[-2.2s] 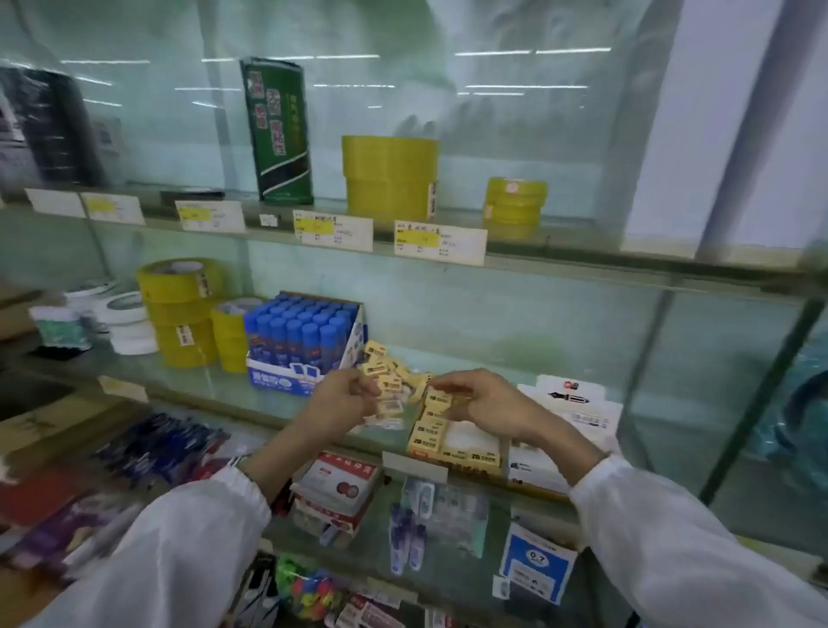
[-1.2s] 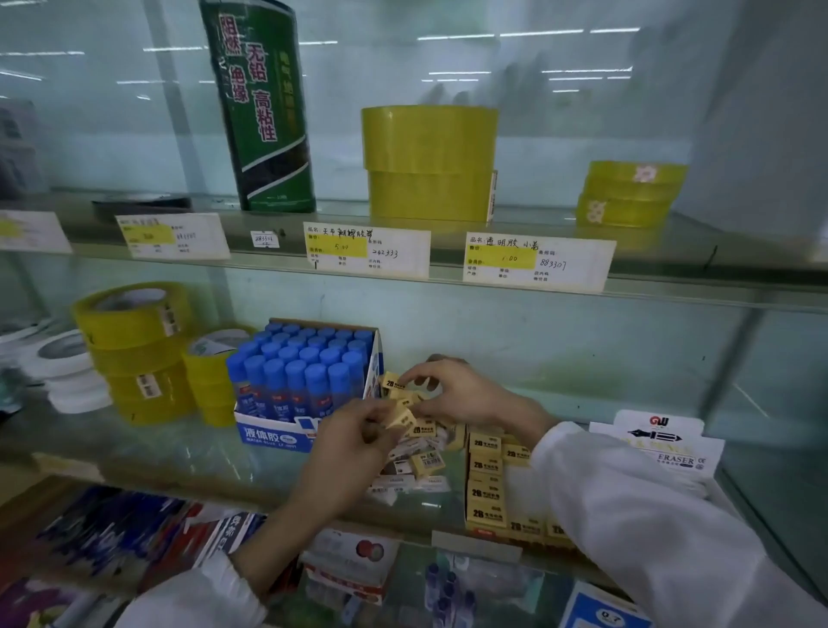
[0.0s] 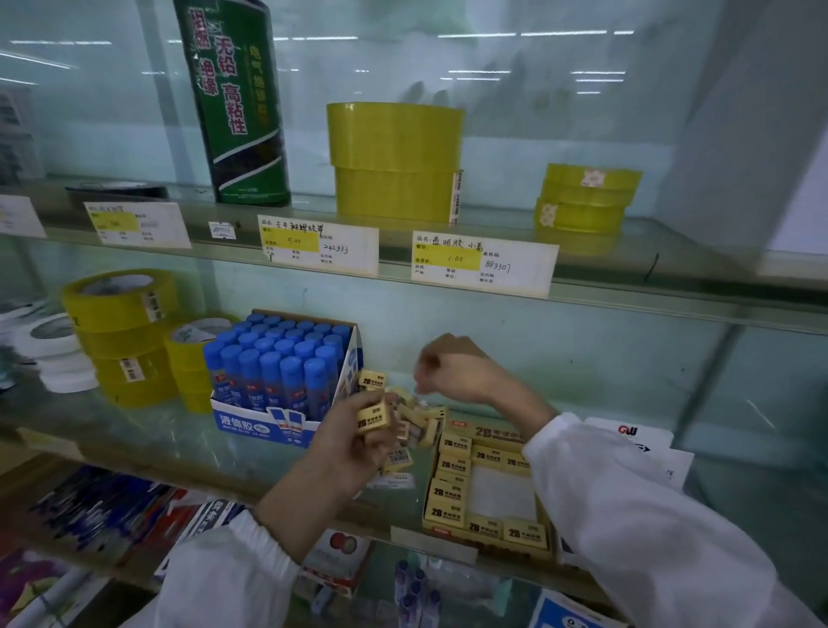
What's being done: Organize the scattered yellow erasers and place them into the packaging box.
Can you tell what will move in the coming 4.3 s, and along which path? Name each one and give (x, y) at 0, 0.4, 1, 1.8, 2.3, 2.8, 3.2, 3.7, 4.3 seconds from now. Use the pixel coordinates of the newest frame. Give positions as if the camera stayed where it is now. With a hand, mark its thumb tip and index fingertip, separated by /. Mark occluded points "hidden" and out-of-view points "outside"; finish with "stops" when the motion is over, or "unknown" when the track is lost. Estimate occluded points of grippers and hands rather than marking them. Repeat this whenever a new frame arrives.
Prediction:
bunch of yellow erasers: (375, 417) (363, 408) (445, 418) (435, 440) (436, 441) (436, 442) (434, 439) (441, 436) (435, 439)
yellow 2B eraser: hidden (407, 404) (495, 435) (493, 487) (485, 510) stops
yellow 2B eraser: hidden hidden hidden (471, 431) (480, 437) (478, 435) (485, 435) (492, 487) (484, 494)
yellow 2B eraser: hidden hidden hidden hidden hidden hidden hidden (457, 424) (487, 447)
left hand: (389, 396)/(394, 401) (376, 382)/(397, 387) (474, 408)/(469, 410) (464, 434)/(469, 426) (472, 444)/(471, 433) (470, 444)/(469, 433) (444, 435)/(466, 409) (465, 437)/(459, 417) (453, 442)/(467, 425)
right hand: (411, 385)/(415, 381) (412, 416)/(427, 422) (489, 421)/(484, 428) (498, 481)/(491, 473) (492, 445)/(493, 419) (487, 459)/(486, 443) (498, 447)/(489, 419) (494, 485)/(495, 472) (497, 483)/(489, 476)

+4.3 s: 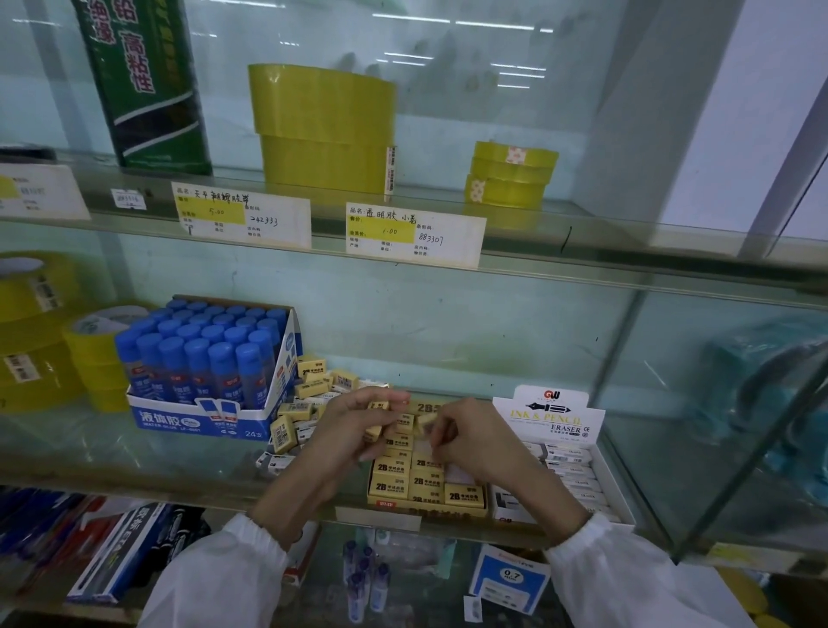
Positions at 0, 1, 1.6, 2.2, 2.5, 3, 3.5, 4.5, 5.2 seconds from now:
yellow 2B eraser: (428, 421) (419, 411) (430, 444) stops
yellow 2B eraser: hidden hidden hidden (382, 420) (386, 418) (455, 453) (463, 481) stops
yellow 2B eraser: hidden hidden hidden hidden hidden (398, 407) (416, 407) (455, 458) (462, 448)
left hand: (395, 419)/(409, 402) (410, 415)/(413, 405) (369, 436)/(398, 390) (357, 365)/(402, 382) (370, 383)/(402, 381) (395, 413)/(402, 389) (404, 412)/(412, 400) (395, 398)/(412, 401) (397, 399)/(413, 403)
right hand: (438, 454)/(431, 448) (428, 421)/(424, 397) (442, 434)/(430, 427) (386, 434)/(390, 404) (385, 424)/(375, 400) (457, 458)/(447, 436) (461, 467)/(451, 466) (454, 452)/(448, 446) (453, 453)/(436, 442)

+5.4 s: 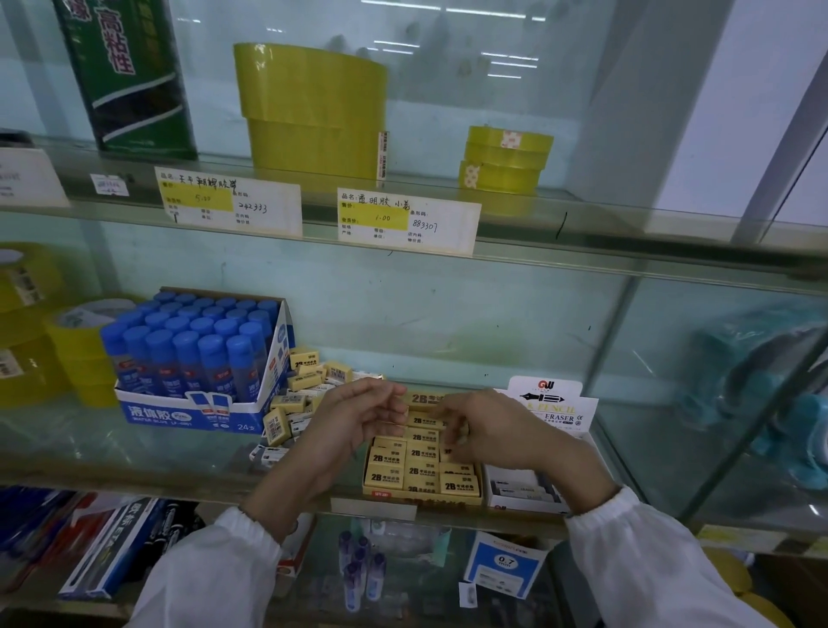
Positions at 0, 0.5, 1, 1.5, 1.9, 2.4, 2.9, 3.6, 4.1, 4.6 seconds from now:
handful of yellow erasers: hidden hidden hidden hidden hidden hidden (299, 368) (310, 367) (317, 387) (328, 378)
small bunch of yellow erasers: hidden hidden hidden (334, 432) (332, 401) (361, 387) (360, 380) (372, 389) (383, 377) (376, 379)
left hand: (389, 390)/(406, 394) (364, 380)/(375, 372) (322, 455)/(314, 426) (309, 467)/(313, 430) (312, 447)/(314, 428) (262, 429)/(289, 402) (292, 400)/(304, 384) (313, 358)/(329, 350) (336, 375)/(349, 364) (342, 366)/(344, 349)
right hand: (447, 454)/(429, 417) (447, 413)/(422, 406) (339, 421)/(331, 396) (334, 439)/(329, 420) (326, 411)/(318, 380) (348, 379)/(345, 384) (354, 372)/(360, 375) (358, 417)/(357, 387) (362, 369)/(369, 373) (384, 378)/(389, 367)

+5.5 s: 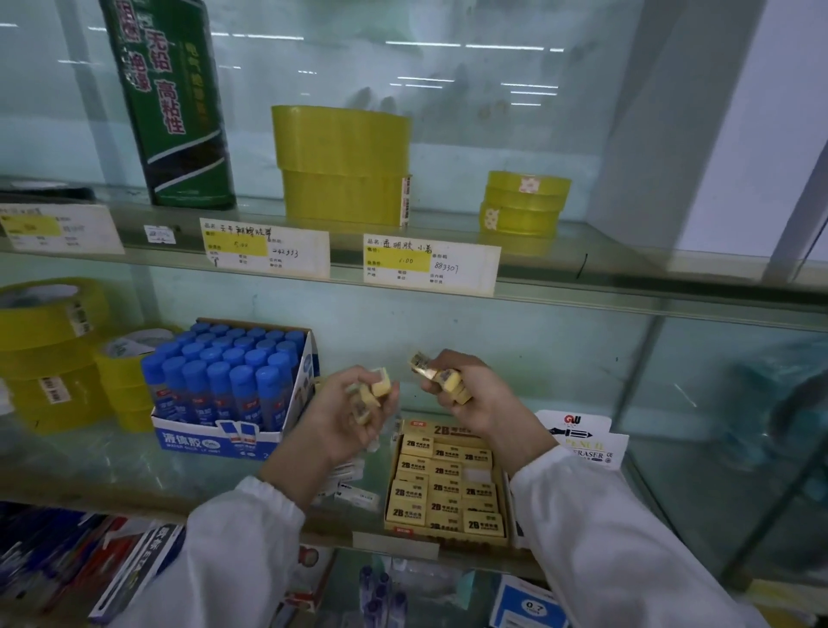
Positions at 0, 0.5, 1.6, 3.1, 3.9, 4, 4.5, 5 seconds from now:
handful of yellow erasers: (367, 396) (393, 416) (390, 425) (401, 434) (402, 433) (402, 432) (397, 432) (387, 438)
small bunch of yellow erasers: (441, 377) (397, 390) hidden hidden hidden hidden hidden hidden
yellow 2B eraser: hidden hidden (447, 407) (449, 490) (446, 514) stops
left hand: (388, 388)/(386, 382) (395, 385)/(426, 389) (417, 404)/(420, 401) (424, 421)/(424, 412) (421, 421)/(426, 414) (423, 421)/(426, 413) (428, 427)/(433, 415) (410, 427)/(427, 412)
right hand: (427, 370)/(426, 365) (392, 406)/(377, 387) (456, 417)/(431, 388) (457, 486)/(450, 481) (445, 512)/(435, 493) (444, 516)/(433, 502) (438, 420)/(438, 406) (454, 457)/(448, 437)

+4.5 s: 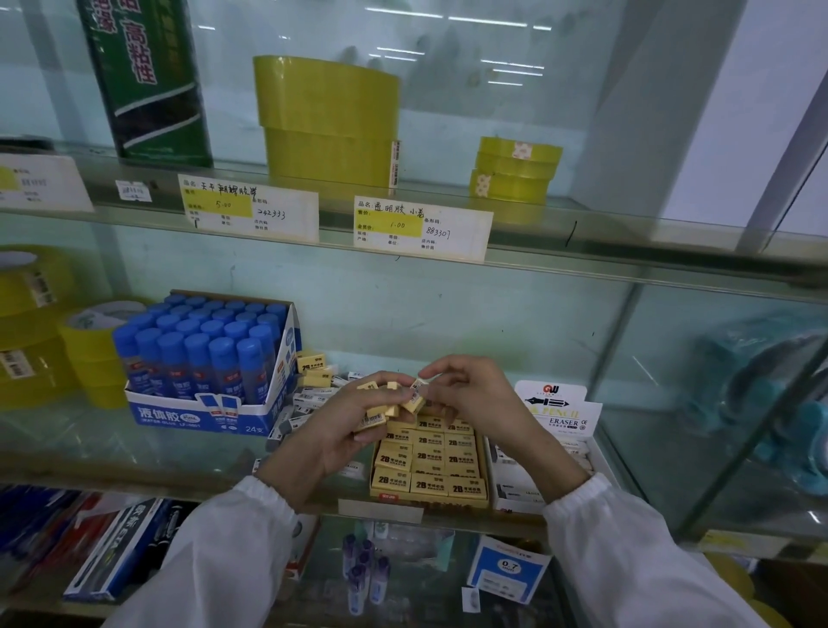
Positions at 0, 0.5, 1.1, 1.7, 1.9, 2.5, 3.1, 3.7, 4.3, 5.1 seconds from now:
handful of yellow erasers: (382, 403) (371, 410) (373, 414) (368, 417) (371, 417) (370, 415) (375, 406) (383, 410) (367, 389) (392, 396)
yellow 2B eraser: (415, 399) (427, 408) (430, 465) stops
yellow 2B eraser: hidden hidden (408, 396) (426, 407) (436, 451) (440, 445) (463, 466) stops
yellow 2B eraser: hidden hidden hidden hidden hidden hidden hidden (397, 399) (421, 432) (462, 450)
yellow 2B eraser: hidden hidden hidden hidden hidden hidden hidden hidden (372, 398) (408, 401)
left hand: (413, 398)/(417, 386) (394, 398)/(410, 384) (411, 392)/(418, 389) (412, 398)/(419, 388) (413, 393)/(422, 390) (405, 395)/(413, 390) (372, 399)/(396, 382) (395, 419)/(408, 390) (361, 402)/(381, 359) (410, 388)/(410, 391)
right hand: (422, 390)/(423, 378) (438, 426)/(432, 407) (437, 464)/(427, 454) (431, 410)/(434, 395) (444, 433)/(426, 410) (448, 437)/(434, 432) (469, 461)/(458, 451) (405, 400)/(409, 387) (427, 426)/(425, 424) (466, 429)/(441, 439)

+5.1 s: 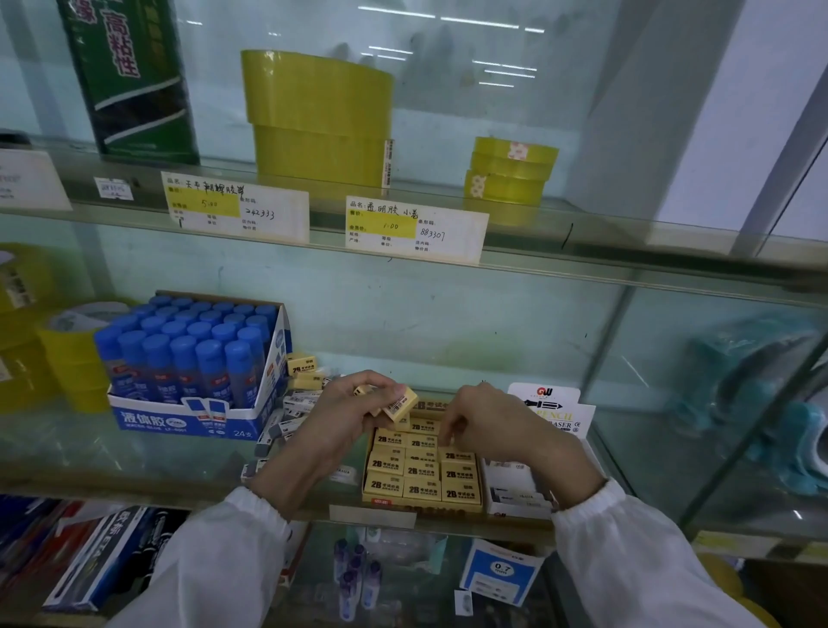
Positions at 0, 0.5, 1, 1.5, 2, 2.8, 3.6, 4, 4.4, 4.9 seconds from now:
yellow 2B eraser: (401, 404) (412, 400) (426, 403) (434, 400) (424, 422) (423, 451) (421, 450) hidden hidden hidden
yellow 2B eraser: hidden hidden (378, 381) (391, 383) (387, 385) (389, 446) stops
yellow 2B eraser: hidden hidden hidden hidden hidden (307, 382) (307, 382) (300, 378) (304, 390) (290, 417)
left hand: (403, 391)/(403, 393) (399, 391)/(408, 393) (386, 376)/(375, 348) (384, 388)/(403, 369) (381, 385)/(398, 358) (391, 440)/(394, 436) (292, 387)/(310, 360) (288, 396)/(296, 374) (283, 385)/(303, 372) (285, 387)/(322, 394)
right hand: (460, 431)/(434, 442) (412, 406)/(409, 394) (442, 401)/(429, 399) (437, 409)/(421, 388) (425, 419)/(428, 412) (432, 443)/(424, 441) (385, 395)/(371, 376) (333, 366)/(303, 349) (300, 368)/(295, 347) (309, 381)/(300, 366)

